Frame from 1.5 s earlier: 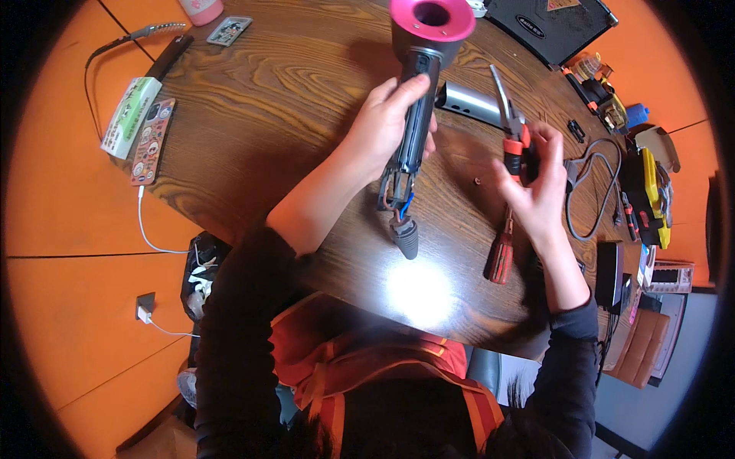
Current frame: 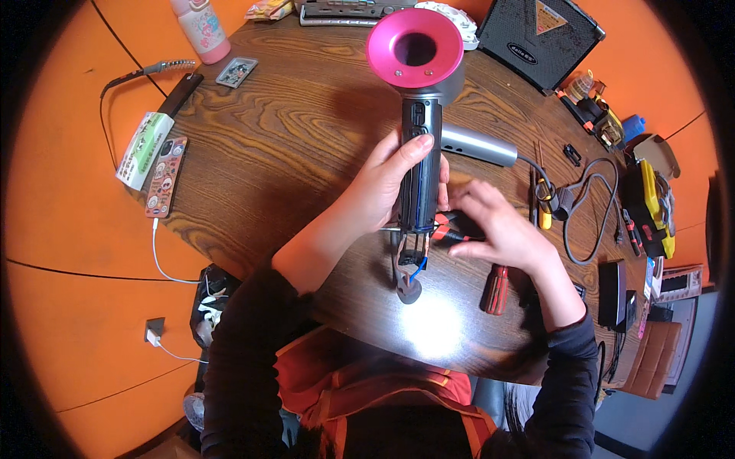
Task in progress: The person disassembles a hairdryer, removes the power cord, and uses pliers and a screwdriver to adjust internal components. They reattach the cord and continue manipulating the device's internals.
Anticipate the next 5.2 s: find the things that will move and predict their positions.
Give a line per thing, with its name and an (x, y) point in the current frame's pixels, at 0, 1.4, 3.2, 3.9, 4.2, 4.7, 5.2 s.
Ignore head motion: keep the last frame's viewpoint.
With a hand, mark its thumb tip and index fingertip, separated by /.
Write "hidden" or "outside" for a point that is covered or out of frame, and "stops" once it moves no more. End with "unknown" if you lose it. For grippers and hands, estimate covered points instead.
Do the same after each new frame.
pink and grey hairdryer: (420, 115) (453, 125) (361, 99) (357, 86) (356, 87) (349, 87) (352, 95)
left hand: (424, 134)/(435, 141) (450, 165)/(436, 125) (392, 117)/(393, 105) (401, 125)/(386, 93) (398, 123)/(386, 82) (393, 119)/(386, 90) (405, 145)/(405, 127)
right hand: (453, 229)/(456, 191) (452, 136)/(420, 134) (433, 151)/(414, 107) (400, 176)/(383, 180) (404, 179)/(389, 169) (399, 178)/(390, 170) (387, 202)/(391, 176)

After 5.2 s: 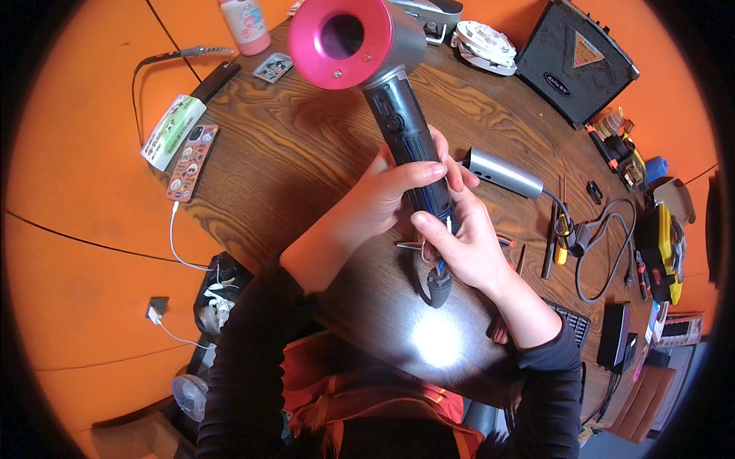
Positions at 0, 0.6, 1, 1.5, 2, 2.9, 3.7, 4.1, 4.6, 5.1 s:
pink and grey hairdryer: (393, 110) (374, 98) (456, 146) (420, 120) (357, 100) (350, 112) (419, 118) (445, 132) stops
left hand: (440, 168)/(440, 149) (420, 135)/(422, 131) (468, 201)/(462, 199) (451, 166)/(449, 159) (406, 114)/(403, 114) (409, 123)/(404, 126) (454, 168)/(453, 143) (467, 192)/(470, 169) (473, 200)/(478, 174) (475, 207)/(481, 162)
right hand: (413, 221)/(419, 194) (474, 162)/(453, 164) (475, 152)/(448, 157) (495, 142)/(462, 124) (419, 225)/(433, 177) (429, 176)/(435, 164) (451, 148)/(435, 125) (443, 161)/(435, 154) (464, 157)/(446, 122) (458, 170)/(455, 109)

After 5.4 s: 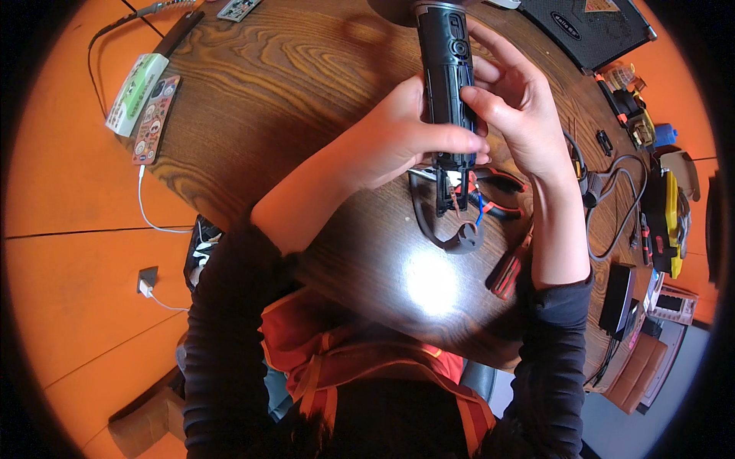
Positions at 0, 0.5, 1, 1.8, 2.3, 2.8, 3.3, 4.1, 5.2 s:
pink and grey hairdryer: (444, 52) (440, 52) (436, 49) (416, 34) (431, 43) (423, 37) (409, 46) (395, 29) (339, 22)
left hand: (477, 144)/(490, 82) (464, 131)/(488, 86) (466, 141)/(489, 86) (457, 118)/(486, 86) (456, 139)/(464, 80) (457, 137)/(477, 82) (449, 84)/(464, 78) (453, 95)/(446, 47) (375, 42)/(385, 55)
right hand: (464, 89)/(455, 25) (467, 92)/(461, 22) (465, 90)/(459, 17) (464, 112)/(443, 30) (468, 74)/(446, 39) (466, 79)/(445, 32) (444, 104)/(434, 28) (440, 100)/outside (402, 129)/(398, 87)

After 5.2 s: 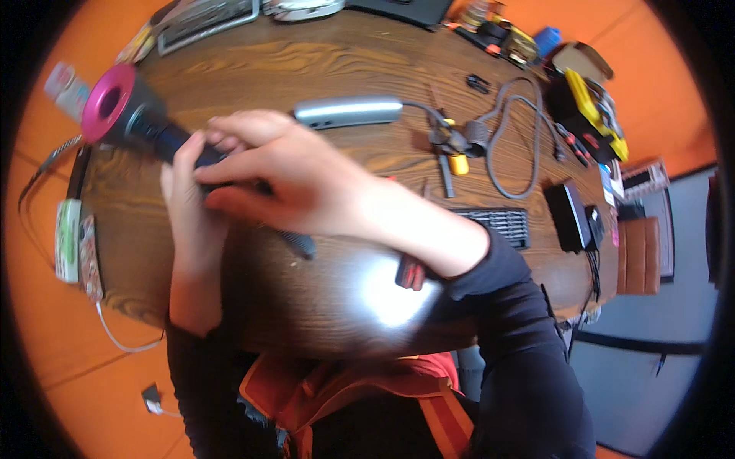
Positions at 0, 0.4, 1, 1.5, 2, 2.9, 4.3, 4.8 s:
pink and grey hairdryer: (161, 135) (160, 139) (157, 145) (156, 142) (167, 138) (206, 116) (199, 117) (191, 123)
left hand: (193, 134)/(209, 137) (197, 137)/(197, 140) (190, 147)/(191, 146) (193, 144)/(198, 144) (213, 136)/(211, 134) (259, 137)/(238, 126) (252, 137)/(252, 130) (253, 150)/(232, 136)
right hand: (227, 205)/(208, 175) (416, 61)/(401, 36) (503, 131)/(493, 121) (488, 127)/(483, 121) (501, 99)/(504, 95) (274, 130)/(258, 102) unknown

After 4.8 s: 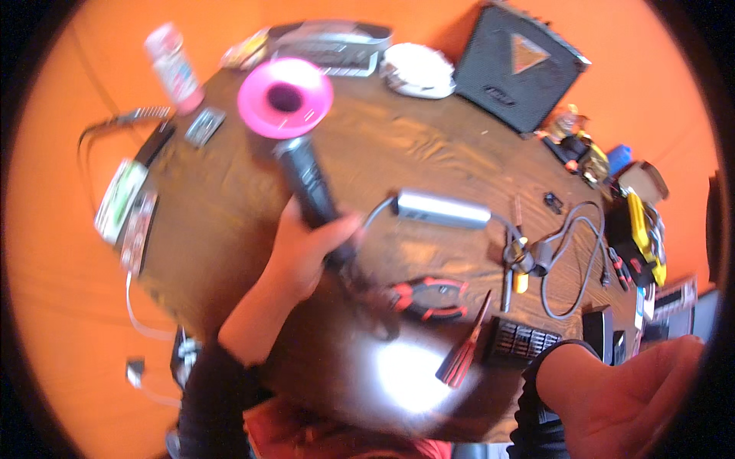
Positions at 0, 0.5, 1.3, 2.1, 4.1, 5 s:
yellow-handled screwdriver: (520, 255) (520, 255) (517, 253) (538, 148) (489, 185) (489, 195)
left hand: (355, 222)/(336, 199) (349, 221)/(337, 205) (349, 219)/(333, 201) (356, 216)/(343, 194) (358, 211)/(348, 189) (363, 224)/(349, 186)

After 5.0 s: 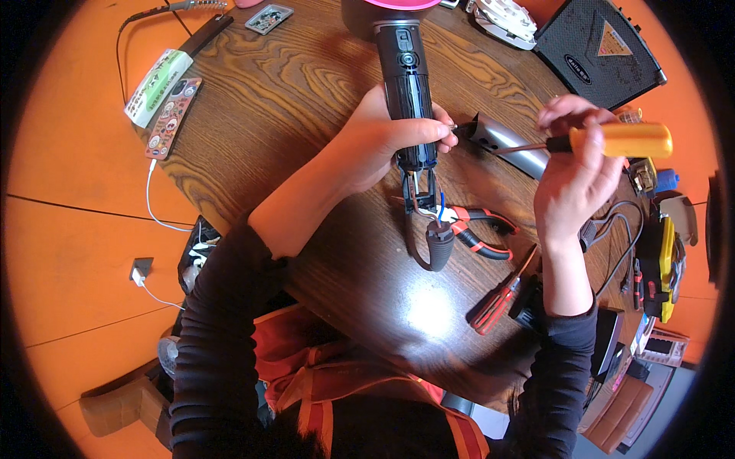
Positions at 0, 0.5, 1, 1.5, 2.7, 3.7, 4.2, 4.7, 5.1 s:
pink and grey hairdryer: (403, 64) (409, 66) (411, 69) (400, 64) (395, 81) (392, 81) (392, 79) (392, 77) (394, 74)
yellow-handled screwdriver: (580, 142) (506, 139) (500, 144) (546, 151) (532, 123) (552, 205) (552, 205) (533, 194) (558, 167)
left hand: (447, 131)/(434, 93) (449, 135)/(438, 94) (450, 136)/(442, 99) (442, 120)/(433, 96) (435, 117)/(429, 109) (426, 120)/(420, 110) (416, 114)/(413, 108) (423, 113)/(417, 105) (428, 117)/(421, 106)
right hand: (584, 120)/(581, 113) (465, 135)/(465, 128) (465, 138)/(466, 125) (579, 123)/(520, 108) (511, 117)/(502, 112) (485, 130)/(479, 114) (480, 172)/(463, 208) (535, 205)/(537, 185) (573, 159)/(561, 118)

